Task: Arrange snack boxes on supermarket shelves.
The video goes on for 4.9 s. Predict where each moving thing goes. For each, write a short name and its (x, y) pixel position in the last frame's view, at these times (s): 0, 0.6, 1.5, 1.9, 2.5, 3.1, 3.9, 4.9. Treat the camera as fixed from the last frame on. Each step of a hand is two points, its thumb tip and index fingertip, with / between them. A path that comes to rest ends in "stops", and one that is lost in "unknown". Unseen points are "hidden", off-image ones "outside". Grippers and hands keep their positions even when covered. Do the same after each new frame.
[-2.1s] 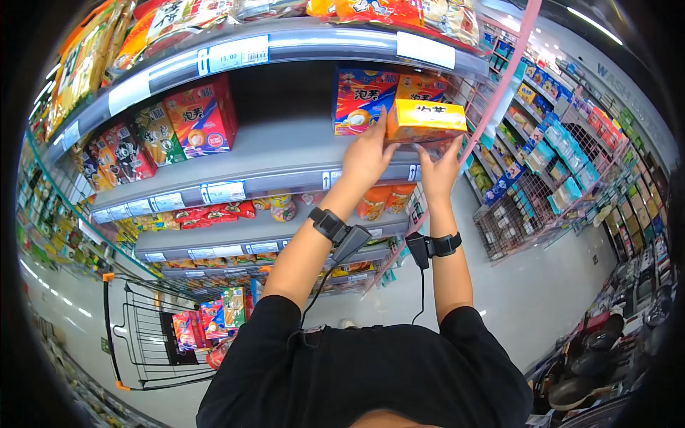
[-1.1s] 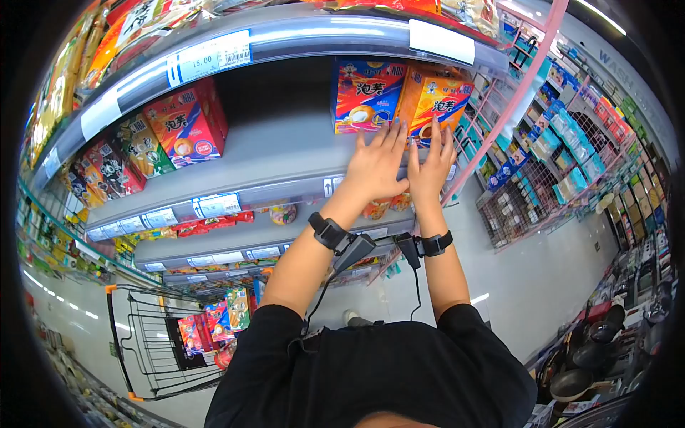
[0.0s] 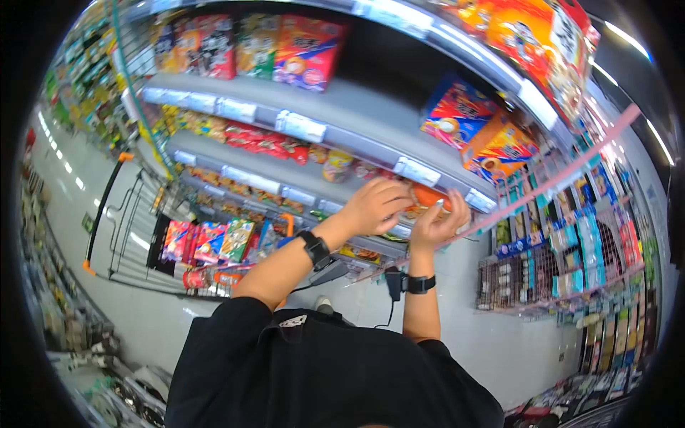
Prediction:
green NBA wafer roll box: (237, 241) (237, 241) (237, 241) (237, 241) (261, 257) (261, 251) (276, 309) (265, 335)
black wire shopping cart with orange corners: (182, 235) (176, 250) (207, 268) (210, 267) (202, 252) stops
left hand: (393, 215)/(407, 203) (216, 298)/(206, 301) (239, 318)/(228, 314) (248, 314)/(233, 306) (255, 273)/(254, 268) (258, 262)/(255, 269) (229, 314)/(257, 288) (206, 347)/(230, 324)
right hand: (436, 202)/(445, 190) (242, 304)/(250, 304) (272, 332)/(275, 325) (274, 338)/(276, 328) (263, 270)/(275, 273) (265, 263)/(276, 263) (310, 345)/(292, 320) (293, 375)/(267, 353)

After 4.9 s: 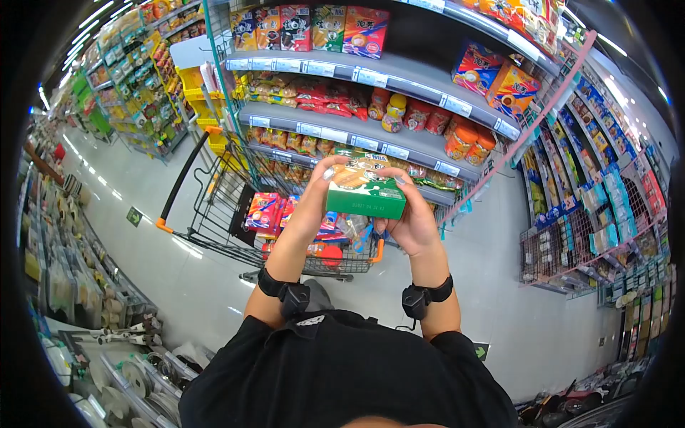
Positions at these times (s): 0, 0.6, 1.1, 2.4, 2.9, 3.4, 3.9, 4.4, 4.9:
green NBA wafer roll box: (366, 187) (331, 45) (335, 25) (329, 29) (329, 29) (328, 29) (329, 29) (329, 28) (331, 37)
left hand: (327, 172)/(346, 160) (307, 59)/(302, 37) (320, 37)/(305, 16) (315, 39)/(308, 27) (317, 41)/(314, 38) stops
right hand: (400, 183)/(379, 171) (323, 70)/(353, 35) (329, 41)/(344, 28) (331, 46)/(348, 35) (334, 48)/(347, 38) (333, 48)/(345, 39) (332, 47)/(344, 38) (333, 46)/(344, 40) (336, 38)/(346, 36)

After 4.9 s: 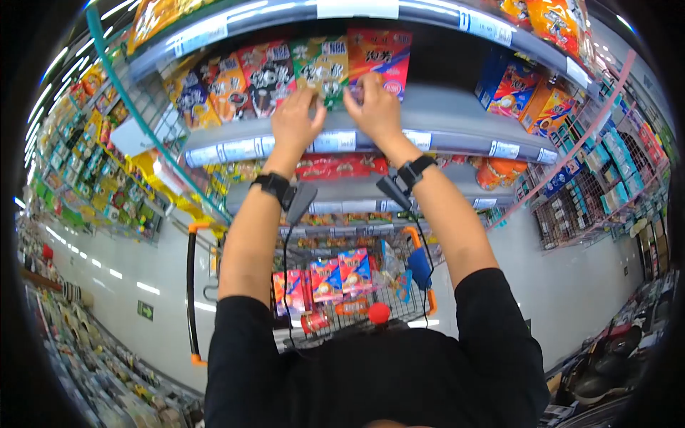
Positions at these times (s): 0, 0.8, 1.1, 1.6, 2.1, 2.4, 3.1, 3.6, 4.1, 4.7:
pink puff snack box: (289, 291) (289, 291) (289, 291) (289, 291) (289, 291) (297, 294) (298, 288) (330, 327) (367, 370) (342, 337)
black wire shopping cart with orange corners: (305, 289) (308, 300) (314, 303) (312, 297) (306, 295) stops
left hand: (316, 103)/(315, 93) (339, 339)/(333, 344) (343, 342)/(336, 347) (347, 342)/(339, 347) (321, 324)/(303, 313) (305, 321)/(288, 313) (291, 299)/(288, 289) (320, 346)/(302, 314) (354, 394)/(323, 379) (326, 353)/(293, 345)
right hand: (347, 91)/(361, 85) (395, 329)/(396, 325) (400, 336)/(399, 329) (398, 333)/(396, 326) (363, 310)/(364, 306) (311, 300)/(317, 299) (307, 283)/(311, 288) (360, 317)/(343, 329) (418, 368)/(379, 383) (414, 360)/(396, 313)

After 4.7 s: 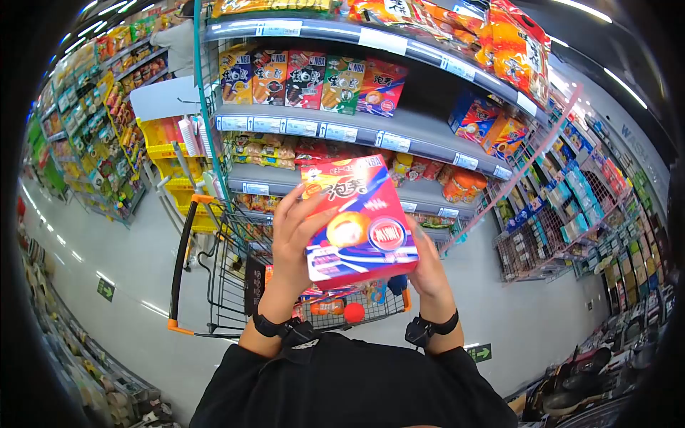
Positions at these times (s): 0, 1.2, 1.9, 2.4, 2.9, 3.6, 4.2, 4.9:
pink puff snack box: (356, 219) (398, 204) (392, 192) (406, 169) (418, 132) (393, 96) (383, 92) (382, 90)
left hand: (340, 238)/(328, 208) (393, 216)/(380, 192) (392, 200)/(379, 176) (382, 181)/(383, 151) (401, 154)/(403, 136) (390, 119)/(372, 94) (378, 110)/(368, 85) (384, 109)/(377, 88)
right hand: (409, 231)/(392, 213) (532, 239)/(538, 214) (418, 161)/(408, 159) (428, 164)/(417, 145) (435, 137)/(460, 112) (406, 110)/(425, 93) (396, 117)/(410, 106) (394, 115)/(405, 113)

